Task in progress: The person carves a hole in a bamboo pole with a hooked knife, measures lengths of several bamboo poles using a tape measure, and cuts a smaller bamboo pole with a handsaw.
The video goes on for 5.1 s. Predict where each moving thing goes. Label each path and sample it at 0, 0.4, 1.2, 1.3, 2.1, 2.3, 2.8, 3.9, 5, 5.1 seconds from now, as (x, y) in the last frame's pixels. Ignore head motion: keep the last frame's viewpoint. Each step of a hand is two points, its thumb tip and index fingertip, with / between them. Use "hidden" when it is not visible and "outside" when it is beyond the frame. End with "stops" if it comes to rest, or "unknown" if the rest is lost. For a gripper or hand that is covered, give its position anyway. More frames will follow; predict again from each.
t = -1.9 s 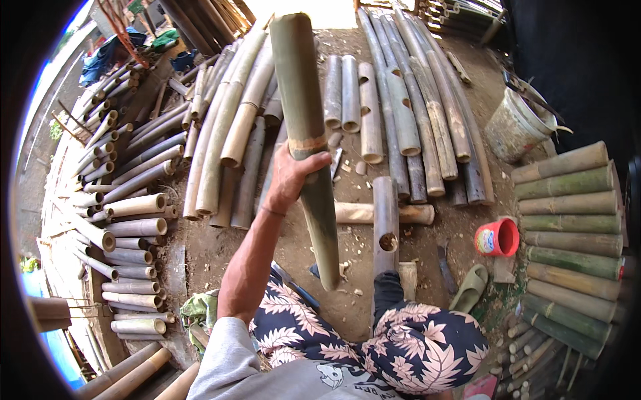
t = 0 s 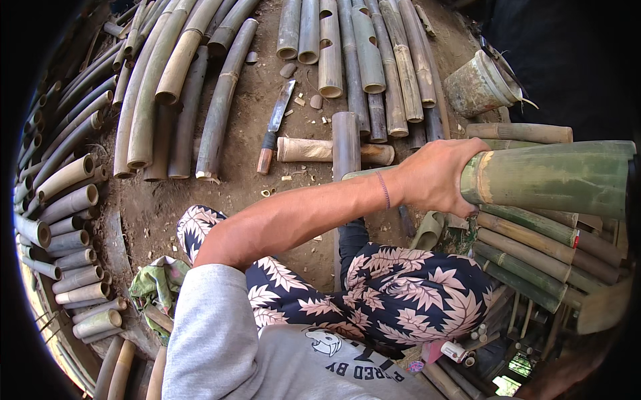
green bamboo pole: (491, 178) (492, 176) (470, 171) (473, 164) (459, 157) (458, 162) (454, 171) (446, 184) (262, 106) (271, 130)
hooked carving knife: (406, 220) (406, 220) (406, 220) (402, 220) (366, 218) (362, 212) (404, 212) hidden (401, 218) (402, 219)
pale wooden club: hidden (595, 327) (471, 222) (409, 221) (374, 214) stops
left hand: (471, 209)/(486, 156) (469, 209)/(484, 156) (454, 209)/(466, 154) (452, 206)/(463, 149) (449, 210)/(454, 143) (454, 212)/(459, 152) (428, 211)/(430, 144) (421, 202)/(419, 162) (250, 118)/(230, 106) (251, 113)/(232, 102)

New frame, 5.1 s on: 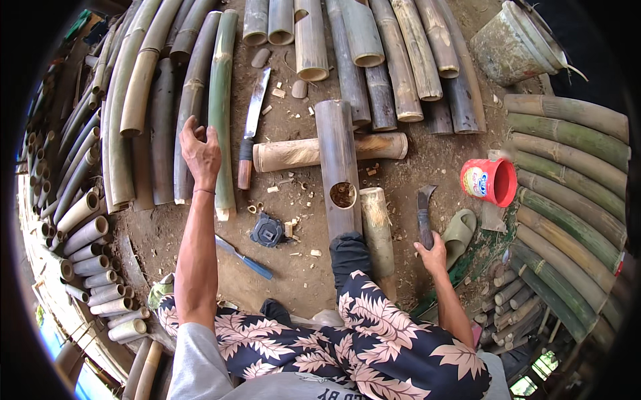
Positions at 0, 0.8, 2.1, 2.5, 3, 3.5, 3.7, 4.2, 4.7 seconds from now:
hooked carving knife: (425, 218) (380, 165) (358, 242) (358, 233) (389, 169) (397, 171) (405, 177) (374, 233) (374, 241)
left hand: (212, 125)/(191, 117) (354, 203)/(333, 199) (346, 215)/(339, 201) (346, 208)/(338, 205) (359, 216)/(331, 199) (358, 215)/(333, 200) (358, 215)/(334, 200) (355, 216)/(337, 200) (363, 212)/(336, 202)
right hand: (417, 245)/(434, 232) (407, 149)/(396, 144) (362, 278)/(355, 271) (361, 269)/(355, 264) (409, 155)/(411, 145) (407, 158)/(407, 156) (416, 151)/(414, 156) (367, 264)/(366, 253) (370, 274)/(365, 267)

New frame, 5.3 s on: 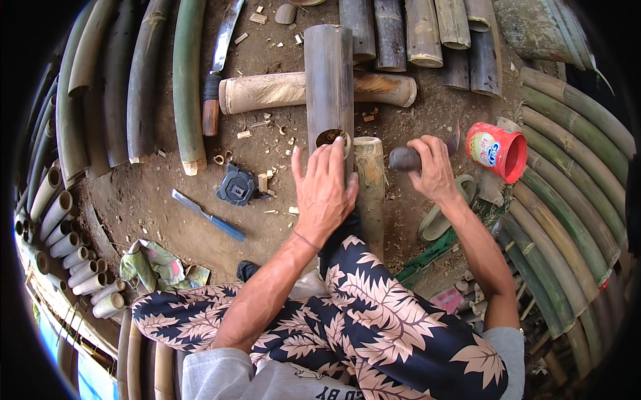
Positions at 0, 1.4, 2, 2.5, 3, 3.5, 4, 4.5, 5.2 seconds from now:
gray-brown bamboo tube with two holes: (330, 115) (326, 219) stops
hooked carving knife: (423, 157) (427, 137) stops
pale wooden club: (370, 188) (409, 232) (404, 247) stops
black tape measure: (236, 186) (255, 184) (326, 270) (322, 282) (326, 280) (326, 280) (327, 280) (327, 278) (293, 255)
left hand: (352, 176)/(338, 135) (262, 182)/(251, 171) (329, 273)/(321, 252) (319, 276)/(324, 262) (326, 275)/(327, 261) (328, 276)/(328, 261) (328, 274)/(329, 259) (328, 273)/(328, 258) (289, 249)/(275, 235)
right hand: (414, 167)/(411, 142) (387, 228)/(396, 201) (343, 242)/(340, 226) (328, 153)/(337, 156) (327, 152)/(340, 156) (327, 148)/(339, 153) (326, 151)/(338, 155) (326, 149)/(338, 153) (358, 160)/(369, 149)

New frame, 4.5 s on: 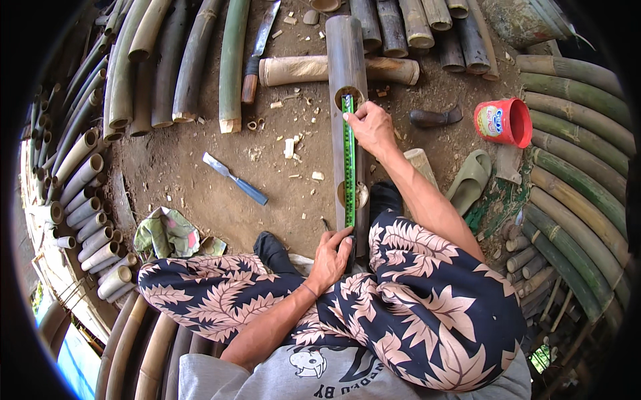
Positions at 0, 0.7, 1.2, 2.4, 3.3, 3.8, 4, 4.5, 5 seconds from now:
gray-brown bamboo tube with two holes: (342, 142) (342, 142) (269, 112) hidden hidden hidden hidden hidden hidden
black tape measure: (347, 244) (313, 226) (285, 203) stops
short tan bamboo piece with a hole: (322, 69) (322, 69) (322, 69) (343, 71) (337, 70) stops
left hand: (348, 241)/(349, 229) (309, 216)/(297, 207) (225, 163)/(205, 90) (343, 120)/(337, 84) outside (230, 92)/(209, 87) (195, 121)/(178, 115) (224, 119)/(203, 111) (271, 159)/(245, 146)
right hand: (346, 115)/(357, 120) (375, 126)/(385, 124) (292, 168)/(311, 106) unknown

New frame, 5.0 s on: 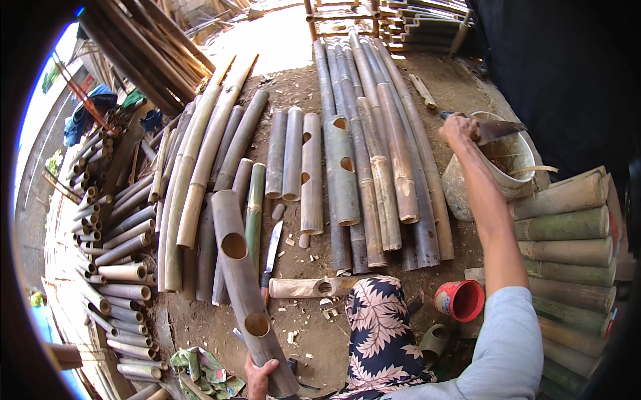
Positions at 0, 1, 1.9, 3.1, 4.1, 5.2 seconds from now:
gray-brown bamboo tube with two holes: (244, 288) (237, 240) (237, 247) stops
pale wooden club: (390, 352) (390, 352) (396, 356) outside hidden hidden
handsaw: (486, 130) (491, 350) (459, 351) (459, 351) hidden hidden
left hand: (275, 361)/(264, 347) (249, 282)/(234, 272) (272, 356)/(274, 344) (314, 367)/(311, 367) (316, 385)/(314, 374) (253, 389)/(252, 388)
right hand: (448, 127)/(459, 115) outside (394, 383)/(413, 372) outside outside (224, 307)/(211, 291)

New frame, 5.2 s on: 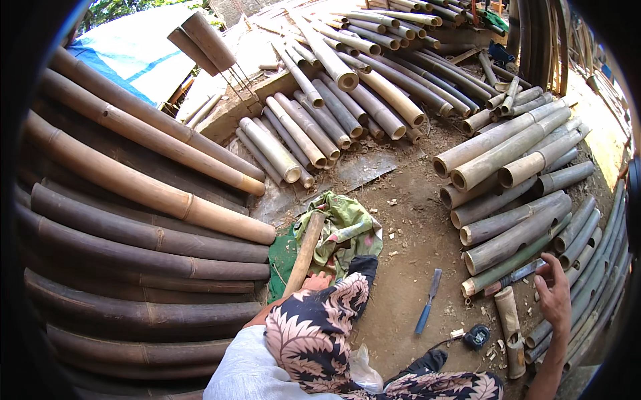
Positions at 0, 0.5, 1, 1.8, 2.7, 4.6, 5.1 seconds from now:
slender tan bamboo pole: (295, 55) (295, 55) (295, 55) (295, 55) (292, 51) hidden (553, 212)
whitish plastic sack: (365, 368) hidden hidden hidden hidden (349, 398) outside
left hand: (331, 293)/(328, 290) (320, 208)/(316, 214) (305, 160)/(309, 163) (316, 153)/(300, 155) (296, 66)/(295, 65) (372, 60)/(367, 65) (489, 232)/(494, 220)
right hand: (539, 281)/(544, 256) (473, 225)/(484, 213) (467, 237)/(483, 218) (418, 202)/(430, 185) (338, 87)/(341, 70) outside outside

